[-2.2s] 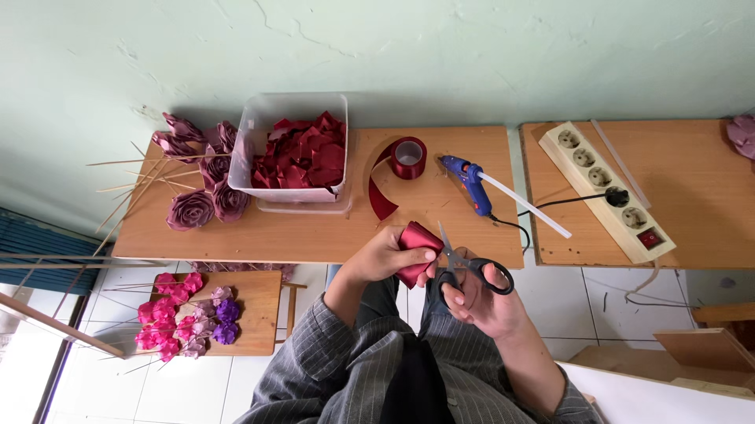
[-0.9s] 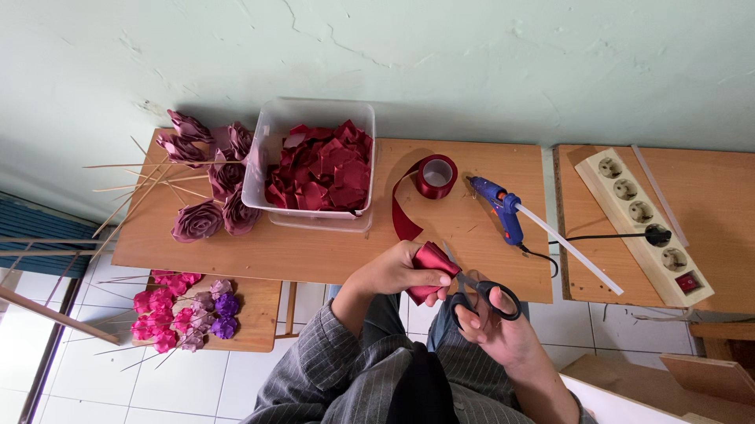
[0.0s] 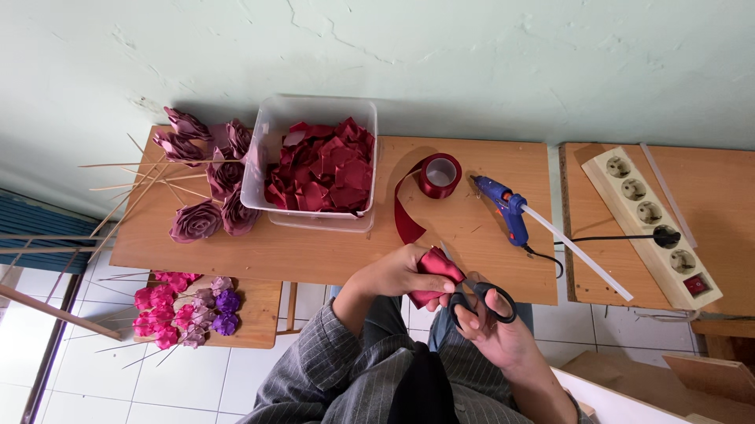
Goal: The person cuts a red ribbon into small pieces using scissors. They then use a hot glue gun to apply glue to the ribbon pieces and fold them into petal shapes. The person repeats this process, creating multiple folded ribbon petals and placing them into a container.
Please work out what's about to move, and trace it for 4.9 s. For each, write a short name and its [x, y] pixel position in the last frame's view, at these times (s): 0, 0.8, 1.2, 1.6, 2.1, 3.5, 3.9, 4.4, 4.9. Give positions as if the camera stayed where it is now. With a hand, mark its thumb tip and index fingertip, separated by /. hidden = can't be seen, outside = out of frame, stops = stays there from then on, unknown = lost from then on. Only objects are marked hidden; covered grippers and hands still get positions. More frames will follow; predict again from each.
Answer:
black-handled scissors: [472, 289] [469, 293] [472, 292] [470, 290] [471, 286] [477, 271] [472, 266] [501, 251] [473, 283]
folded red ribbon stack: [435, 273] [437, 281] [440, 283] [438, 282] [430, 282] [446, 278] [450, 289] [428, 242] [427, 241]
left hand: [453, 289]/[451, 295] [454, 296]/[453, 297] [459, 301]/[449, 303] [455, 300]/[447, 307] [444, 301]/[437, 305] [445, 280]/[448, 236] [454, 300]/[450, 297] [425, 245]/[429, 254] [423, 242]/[426, 258]
right hand: [492, 290]/[456, 289] [488, 292]/[465, 304] [492, 288]/[457, 298] [489, 289]/[468, 311] [492, 296]/[467, 290] [458, 295]/[467, 254] [468, 289]/[463, 254] [498, 264]/[486, 247] [485, 300]/[449, 289]

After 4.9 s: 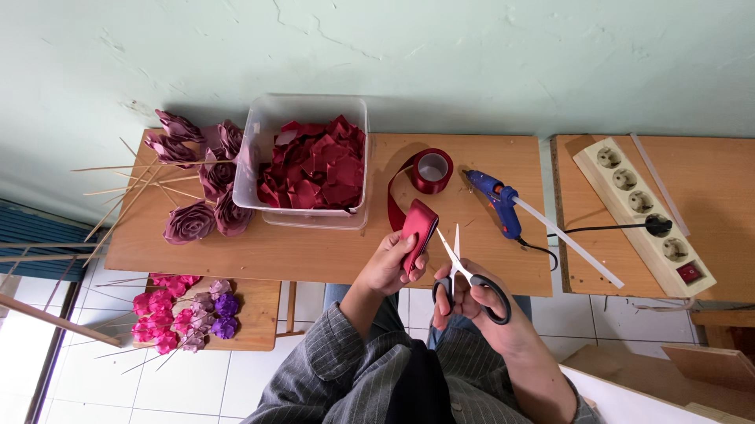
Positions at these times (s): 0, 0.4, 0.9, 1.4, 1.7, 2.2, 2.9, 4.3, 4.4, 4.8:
black-handled scissors: [461, 273] [461, 272] [458, 270] [468, 258] [468, 256] [471, 259] [465, 270] [465, 279] [464, 279] [459, 277]
folded red ribbon stack: [418, 234] [417, 235] [424, 239] [427, 245] [428, 246] [429, 247] [421, 248] [425, 265] [424, 265] [419, 263]
left hand: [414, 236]/[417, 252] [413, 237]/[417, 251] [421, 241]/[424, 255] [429, 253]/[427, 262] [432, 254]/[427, 263] [428, 258]/[425, 266] [418, 257]/[409, 275] [424, 278]/[413, 288] [423, 276]/[412, 288] [415, 275]/[404, 284]
right hand: [473, 289]/[439, 279] [472, 285]/[437, 278] [467, 280]/[435, 274] [493, 261]/[451, 256] [496, 259]/[447, 263] [513, 261]/[457, 249] [490, 277]/[456, 276] [486, 278]/[441, 274] [487, 281]/[443, 266] [476, 285]/[457, 284]

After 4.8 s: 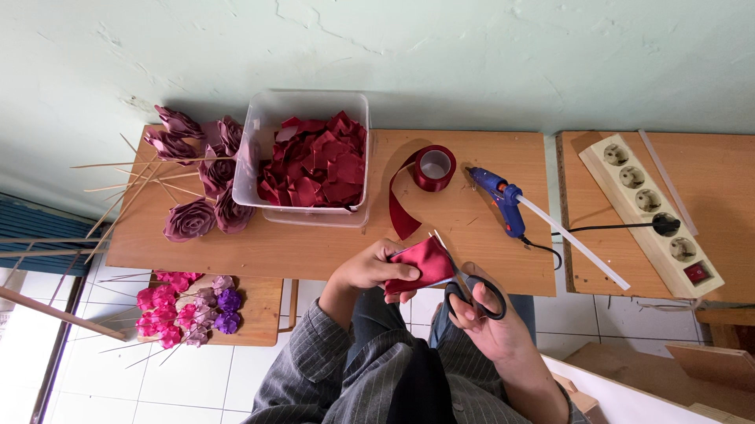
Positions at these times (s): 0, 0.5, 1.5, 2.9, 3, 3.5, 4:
black-handled scissors: [461, 279] [461, 278] [462, 277] [461, 240] [455, 235] [454, 227] [462, 228]
folded red ribbon stack: [421, 265] [421, 271] [421, 275] [418, 241] [418, 240] [425, 239] [427, 238]
blue plastic card: hidden [434, 291] [432, 296] hidden hidden hidden [426, 233]
left hand: [417, 277]/[406, 286] [419, 285]/[406, 293] [416, 287]/[398, 295] [417, 248]/[413, 263] stops
right hand: [479, 287]/[460, 286] [481, 288]/[453, 277] [483, 283]/[445, 269] [455, 253]/[467, 238] [451, 249]/[461, 236] [445, 241]/[445, 219] [437, 241]/[442, 230]

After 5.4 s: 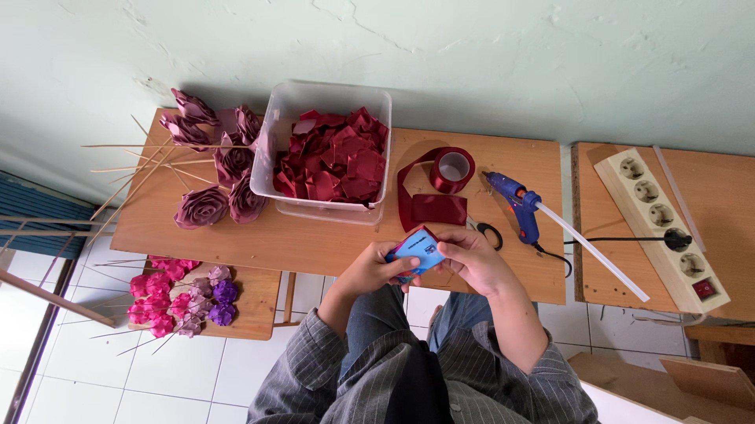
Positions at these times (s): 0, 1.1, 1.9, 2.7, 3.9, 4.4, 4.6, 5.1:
blue plastic card: [416, 252] [395, 248] [590, 255] [532, 166] [524, 163] stops
blue hot glue gun: [517, 198] [517, 198] [517, 198] [517, 198] [524, 204] [550, 206] [552, 214] [507, 239]
small red ribbon piece: hidden hidden hidden hidden [457, 226] [424, 241] [426, 242] [426, 218]
left hand: [422, 261]/[413, 270] [400, 257]/[398, 243] [437, 242]/[435, 233] [446, 246]/[449, 237] [439, 230]/[445, 226] [406, 237]/[421, 230] [407, 240]/[419, 230] [417, 217]/[392, 190]
right hand: [436, 247]/[433, 241] [456, 203]/[476, 194] [625, 267]/[633, 261] [565, 180]/[568, 176] [521, 227]/[546, 217] [541, 229]/[563, 219] [535, 235]/[542, 234] [488, 256]/[493, 251]

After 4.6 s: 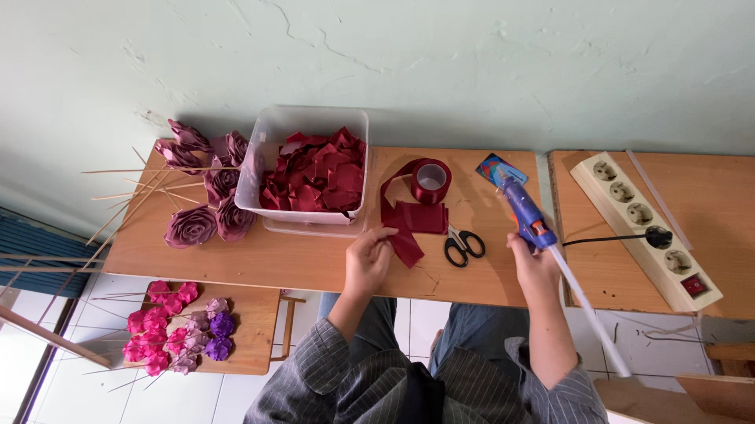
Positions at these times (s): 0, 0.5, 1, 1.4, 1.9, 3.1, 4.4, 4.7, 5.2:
black-handled scissors: [459, 243] [459, 243] [462, 244] [490, 228] [490, 185] stops
blue hot glue gun: [525, 212] [482, 236] [493, 226] [525, 207] [520, 174] [480, 235] [476, 251] stops
small red ribbon piece: [403, 244] [404, 222] [424, 241] [426, 239] [426, 240] [416, 238] [408, 228] stops
left hand: [385, 243]/[396, 232] [394, 221]/[369, 196] [425, 234]/[426, 233] [422, 231]/[424, 232] [421, 231]/[423, 230] [411, 228]/[406, 225] [394, 220]/[393, 219] stops
right hand: [507, 230]/[514, 229] [461, 250]/[466, 246] [473, 239]/[476, 234] [508, 222]/[509, 220] [506, 189]/[510, 181] [472, 241]/[480, 244] [470, 255]/[484, 266] [468, 255]/[484, 269] [467, 256]/[488, 272]

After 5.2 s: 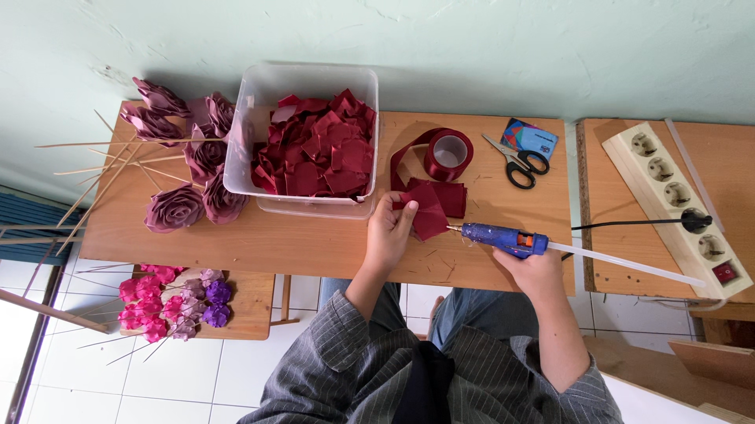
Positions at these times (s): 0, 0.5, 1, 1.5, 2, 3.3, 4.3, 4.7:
blue hot glue gun: [504, 239] [501, 240] [522, 209] [521, 188] [532, 195] stops
small red ribbon piece: [426, 212] [425, 213] [422, 210] [424, 216] [457, 245] [486, 243] stops
left hand: [408, 205]/[407, 200] [408, 204]/[405, 199] [404, 204]/[403, 201] [412, 206]/[410, 205] [447, 228]/[444, 226] [465, 268]/[466, 259] [480, 277]/[473, 254] [479, 275]/[475, 259]
right hand: [493, 244]/[517, 264] [488, 242]/[513, 261] [509, 231]/[521, 230] [502, 218]/[544, 198] [479, 279]/[478, 264] [496, 276]/[493, 268] [492, 265]/[492, 261] [488, 265]/[494, 260]

